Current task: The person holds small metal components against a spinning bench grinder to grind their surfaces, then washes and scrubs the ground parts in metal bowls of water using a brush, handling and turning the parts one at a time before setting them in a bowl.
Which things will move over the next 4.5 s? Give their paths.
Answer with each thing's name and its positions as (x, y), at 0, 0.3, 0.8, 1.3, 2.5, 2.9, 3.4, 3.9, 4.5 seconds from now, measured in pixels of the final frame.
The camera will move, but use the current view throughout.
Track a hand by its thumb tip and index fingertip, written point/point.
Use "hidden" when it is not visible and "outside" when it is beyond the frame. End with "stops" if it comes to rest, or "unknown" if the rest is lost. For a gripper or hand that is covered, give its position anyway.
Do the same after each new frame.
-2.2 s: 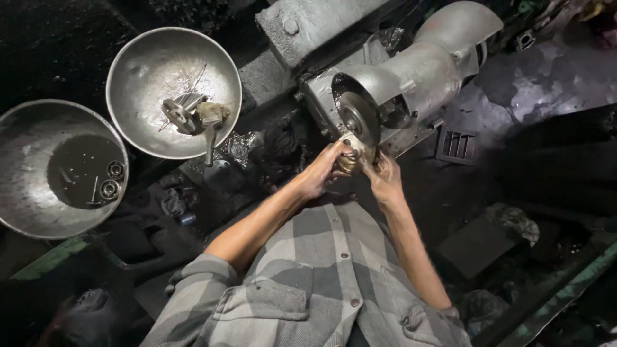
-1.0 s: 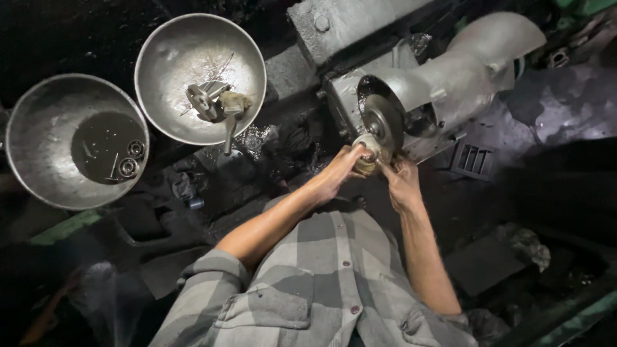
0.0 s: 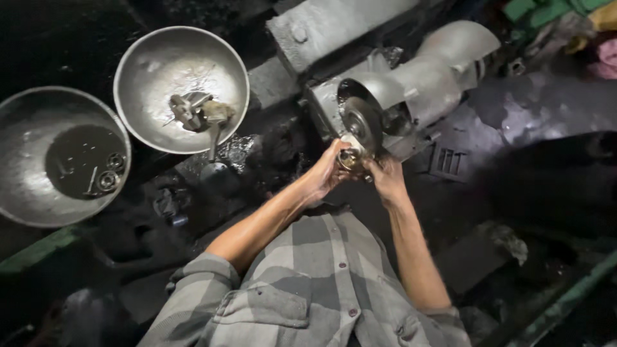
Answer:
round metal cover with spout: (355, 157) (368, 163) (361, 164) (354, 162) (359, 160) (357, 159) (359, 158) (361, 164) (353, 167)
left hand: (344, 142)/(360, 155) (359, 151)/(365, 156) (353, 153)/(358, 156) (349, 154)/(352, 154) (351, 138)/(367, 148) (347, 139)/(363, 149) (354, 142)/(362, 148) (356, 146)/(361, 151) (350, 161)/(345, 156)
right hand: (365, 162)/(364, 151) (374, 173)/(375, 157) (368, 175)/(372, 156) (361, 171)/(362, 156) (370, 166)/(373, 148) (369, 164)/(370, 146) (373, 163)/(374, 143) (373, 171)/(377, 149) (367, 173)/(365, 155)

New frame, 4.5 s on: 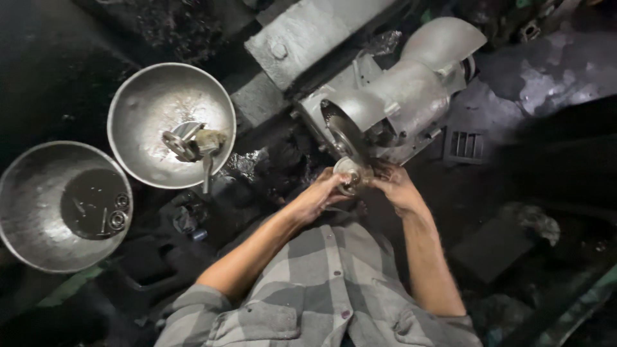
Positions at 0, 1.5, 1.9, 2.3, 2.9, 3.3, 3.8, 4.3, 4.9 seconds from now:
round metal cover with spout: (353, 177) (353, 166) (363, 174) (357, 171) (369, 177) (362, 172) (367, 176) (354, 171) (350, 166)
left hand: (347, 174)/(343, 166) (344, 151)/(349, 153) (352, 161)/(359, 160) (345, 157)/(354, 156) (352, 162)/(366, 166) (350, 162)/(367, 158) (357, 169)/(368, 165) (347, 162)/(360, 163) (341, 156)/(356, 158)
right hand: (368, 182)/(364, 163) (365, 166)/(365, 142) (374, 176)/(372, 157) (367, 168)/(364, 148) (373, 180)/(375, 164) (371, 172)/(371, 152) (376, 180)/(377, 157) (363, 174)/(362, 153) (360, 169)/(358, 149)

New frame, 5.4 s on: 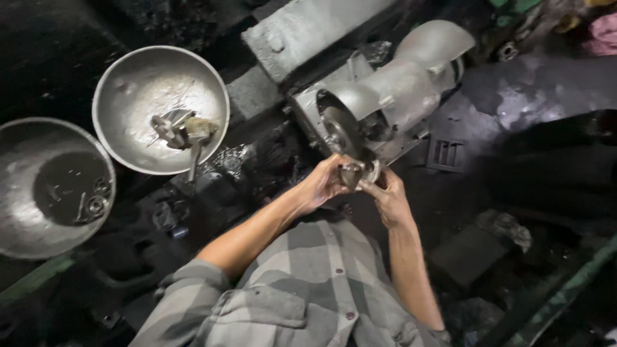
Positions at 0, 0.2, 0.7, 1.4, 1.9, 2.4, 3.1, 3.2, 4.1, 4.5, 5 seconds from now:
round metal cover with spout: (360, 173) (355, 167) (349, 170) (354, 176) (366, 171) (348, 170) (352, 167) (350, 166) (367, 174) (345, 172) (360, 183)
left hand: (346, 156)/(359, 165) (339, 149)/(353, 154) (338, 161)/(349, 163) (343, 174)/(354, 166) (353, 168)/(359, 167) (330, 157)/(348, 162) (336, 147)/(348, 155) (338, 150)/(348, 156) (356, 173)/(363, 164) (333, 164)/(342, 162) (344, 173)/(351, 172)
right hand: (364, 181)/(365, 165) (358, 175)/(359, 153) (354, 179)/(354, 161) (364, 187)/(358, 168) (369, 173)/(367, 162) (352, 164)/(350, 151) (357, 166)/(357, 147) (355, 166)/(355, 149) (372, 175)/(373, 163) (353, 168)/(352, 157) (364, 192)/(365, 169)

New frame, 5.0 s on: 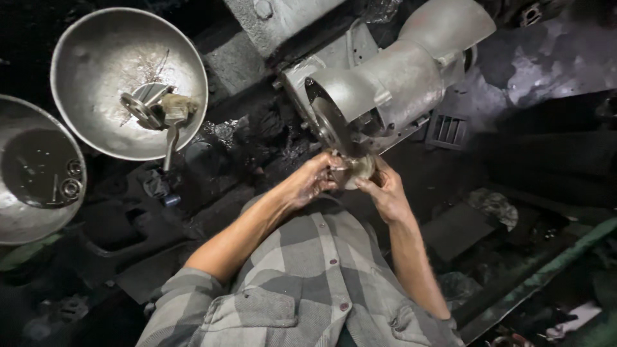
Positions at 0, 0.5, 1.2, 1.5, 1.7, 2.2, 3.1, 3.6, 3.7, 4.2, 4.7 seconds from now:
round metal cover with spout: (354, 171) (334, 155) (350, 165) (332, 156) (338, 163) (339, 155) (357, 175) (346, 159) (351, 163) (356, 175) (338, 157)
left hand: (337, 159)/(345, 158) (321, 144)/(331, 147) (331, 143)/(350, 152) (316, 140)/(335, 146) (321, 146)/(341, 154) (311, 141)/(337, 147) (327, 171)/(358, 166) (315, 140)/(348, 147) (322, 147)/(354, 154) (335, 174)/(353, 155) (315, 144)/(344, 144)
right hand: (357, 180)/(360, 154) (344, 162)/(345, 142) (347, 176)/(350, 156) (340, 161)/(335, 150) (338, 174)/(341, 155) (339, 161)/(336, 153) (349, 183)/(355, 163) (342, 162)/(341, 158) (347, 167)/(349, 161) (351, 186)/(359, 162) (342, 160)/(340, 159)

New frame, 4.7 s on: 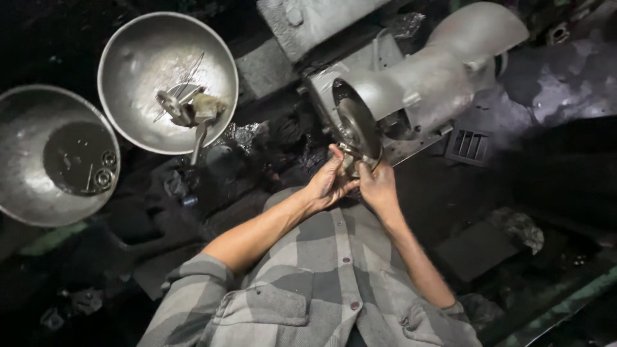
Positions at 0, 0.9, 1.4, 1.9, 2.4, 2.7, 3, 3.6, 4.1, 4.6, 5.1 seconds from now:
round metal cover with spout: (358, 162) (360, 165) (372, 168) (373, 177) (360, 159) (389, 172) (384, 190) (368, 160) (383, 188) (364, 164) (378, 182)
left hand: (336, 147)/(364, 149) (333, 154)/(361, 156) (348, 151)/(379, 159) (349, 170)/(371, 164) (335, 146)/(365, 151) (363, 169)/(383, 170) (358, 180)/(380, 182) (352, 147)/(374, 153) (366, 186)/(369, 179) (349, 151)/(362, 155) (361, 182)/(374, 169)
right hand: (362, 165)/(359, 164) (357, 173)/(354, 160) (372, 169)/(380, 153) (368, 184)/(377, 167) (361, 163)/(363, 156) (382, 187)/(407, 165) (375, 199)/(396, 171) (367, 166)/(367, 150) (374, 199)/(396, 169) (360, 168)/(360, 161) (373, 204)/(399, 171)

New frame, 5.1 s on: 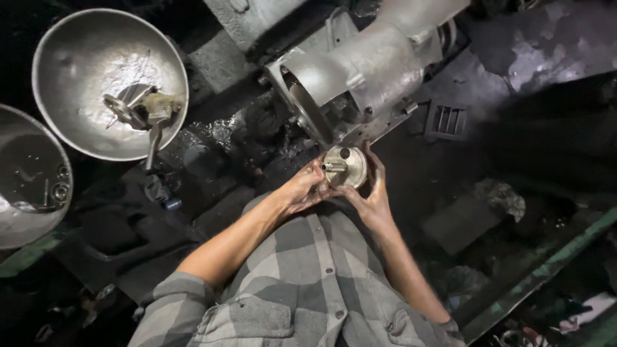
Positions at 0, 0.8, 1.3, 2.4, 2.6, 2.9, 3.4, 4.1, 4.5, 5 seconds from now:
round metal cover with spout: (344, 167) (346, 162) (321, 153) (337, 162) (337, 155) (311, 179) (243, 259) (124, 291) (89, 294) (83, 296)
cleaning brush: (158, 121) (158, 121) (158, 121) (158, 121) (158, 121) (158, 121) (158, 121) (185, 125) (187, 128) (29, 129)
left hand: (327, 169)/(341, 154) (322, 151)/(342, 154) (291, 142)/(324, 141) (335, 152)/(345, 162) (336, 148)/(343, 155) (309, 164)/(314, 157) (220, 248)/(237, 222) (96, 296)/(114, 269) (57, 304)/(73, 273) (47, 307)/(65, 274)
right hand: (341, 190)/(365, 154) (340, 171)/(352, 153) (319, 159)/(323, 138) (334, 157)/(336, 145) (334, 147)/(335, 140) (317, 178)/(312, 162) (242, 265)/(228, 262) (168, 115)/(163, 104) (202, 130)/(174, 133) (31, 148)/(11, 135)

